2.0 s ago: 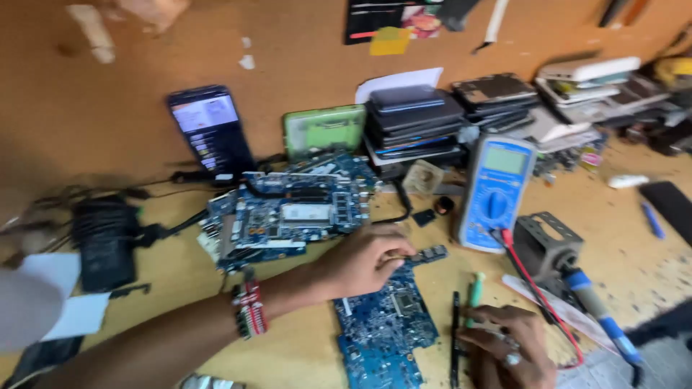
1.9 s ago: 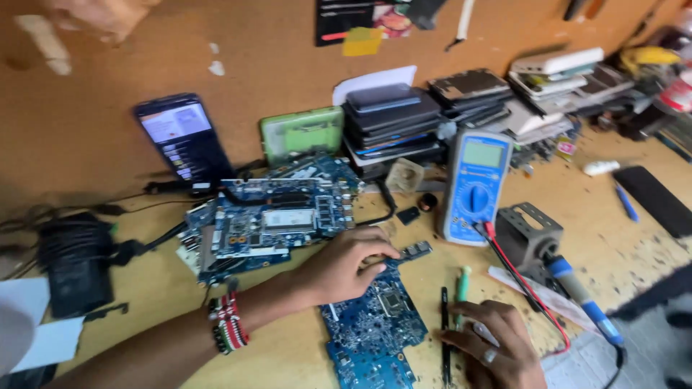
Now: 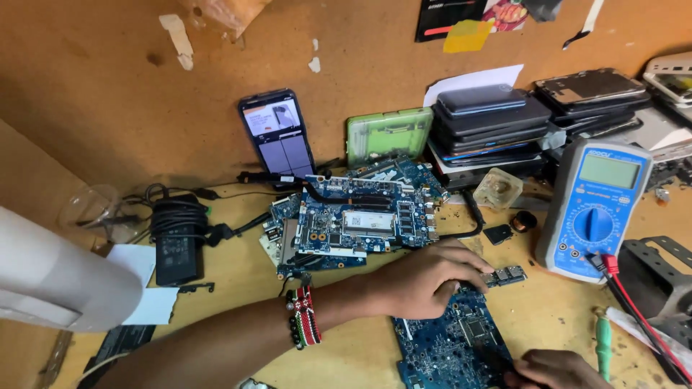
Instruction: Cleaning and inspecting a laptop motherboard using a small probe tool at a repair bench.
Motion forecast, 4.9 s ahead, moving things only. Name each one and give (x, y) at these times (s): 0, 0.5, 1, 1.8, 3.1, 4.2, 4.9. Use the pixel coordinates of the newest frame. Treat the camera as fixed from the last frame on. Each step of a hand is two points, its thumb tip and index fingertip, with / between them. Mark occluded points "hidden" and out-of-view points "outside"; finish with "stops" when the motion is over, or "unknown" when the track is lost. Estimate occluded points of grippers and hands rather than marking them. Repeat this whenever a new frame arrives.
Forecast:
black tweezers (probe tool): (530, 377) outside outside outside outside outside outside
left hand: (448, 282)/(486, 294) (455, 291)/(490, 304) (457, 290)/(488, 301) stops
right hand: (523, 376)/(516, 376) (525, 386)/outside (521, 384)/outside (521, 386)/outside (522, 387)/outside (527, 385)/(529, 384) outside/(533, 387)

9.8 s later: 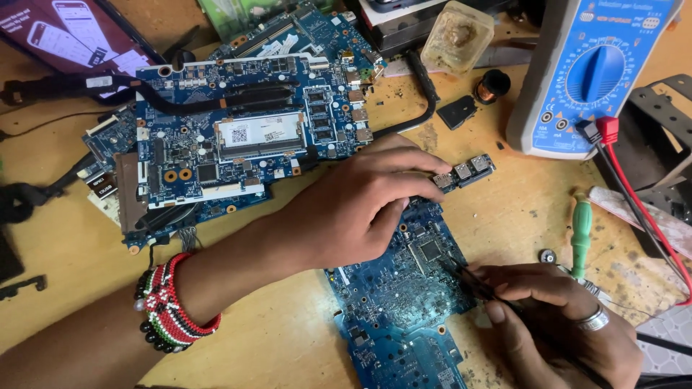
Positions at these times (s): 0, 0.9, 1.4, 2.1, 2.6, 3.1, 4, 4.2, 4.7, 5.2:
black tweezers (probe tool): (522, 321) (520, 321) (518, 314) (491, 282) (503, 296) (503, 283) (499, 278) (499, 280) (501, 282) (510, 288)
left hand: (401, 195)/(441, 198) (401, 193)/(441, 196) (399, 195)/(442, 200) (395, 191)/(442, 201) (411, 193)/(451, 188) outside outside outside outside outside
right hand: (488, 304)/(497, 295) (483, 304)/(491, 302) (491, 304)/(495, 299) (476, 285)/(473, 280) (488, 282)/(496, 278) (491, 276)/(499, 266) (491, 279)/(495, 268) (491, 278)/(494, 269) (492, 276)/(499, 266) (491, 282)/(493, 273)

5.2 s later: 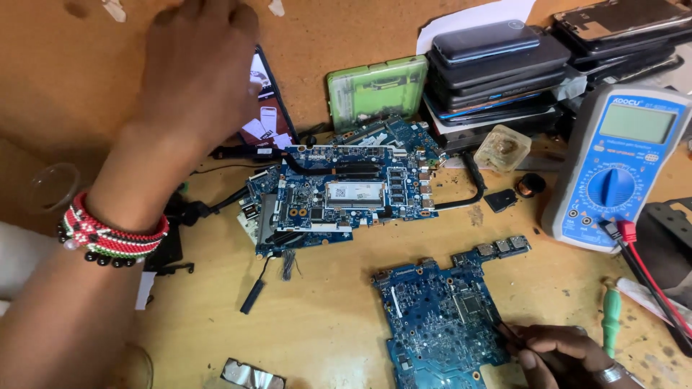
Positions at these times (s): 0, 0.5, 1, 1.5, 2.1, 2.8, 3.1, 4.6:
blue motherboard with black heat pipe: (348, 190) (348, 190) (348, 190) (363, 206) (372, 209) (375, 226) stops
left hand: (258, 96)/(242, 34) (270, 109)/(215, 42) (235, 150)/(219, 150) (236, 147)/(218, 185) (275, 161)/(235, 177) (275, 155)/(233, 177) (273, 145)/(227, 182) (270, 162)/(255, 147)

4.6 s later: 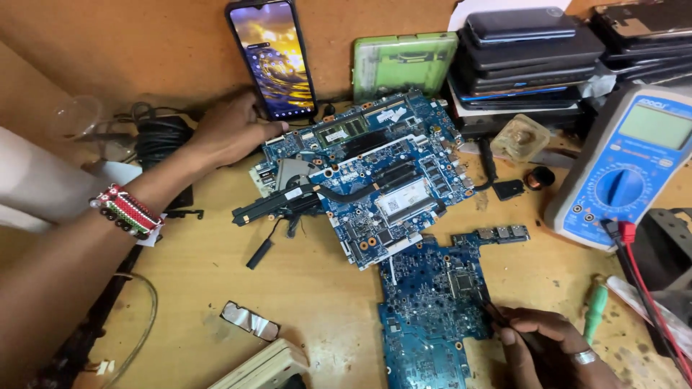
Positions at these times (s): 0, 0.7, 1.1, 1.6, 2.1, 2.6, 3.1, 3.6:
black tweezers (probe tool): (524, 341) (526, 348) (525, 344) (524, 342) (525, 342) (535, 360) (528, 351) (498, 321)
left hand: (289, 123)/(275, 107) (258, 75)/(262, 132) (261, 73)/(267, 110) (259, 76)/(266, 126) (262, 74)/(264, 133) (261, 104)/(254, 121) (257, 105)/(254, 129) (242, 101)/(241, 105)
right hand: (506, 336)/(510, 324) (508, 335)/(510, 330) (508, 333)/(506, 330) (509, 332)/(508, 330) (508, 332)/(508, 330) (512, 330)/(513, 330) (505, 324)/(507, 325) (497, 318)/(500, 318)

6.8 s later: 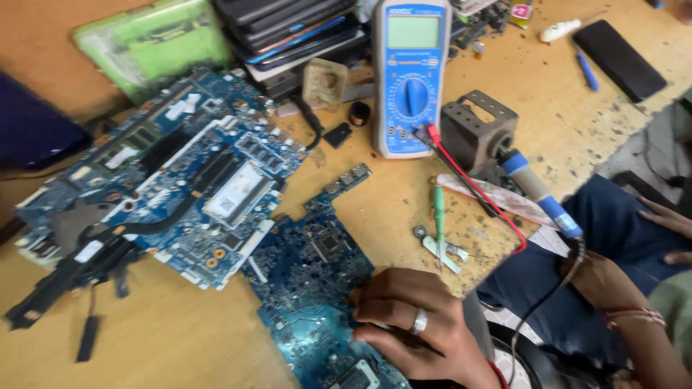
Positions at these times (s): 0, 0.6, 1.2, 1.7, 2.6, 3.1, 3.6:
black tweezers (probe tool): (387, 326) (396, 285) (385, 292) stops
right hand: (365, 334)/(362, 316) (374, 277)/(380, 275) (357, 289)/(356, 278) stops

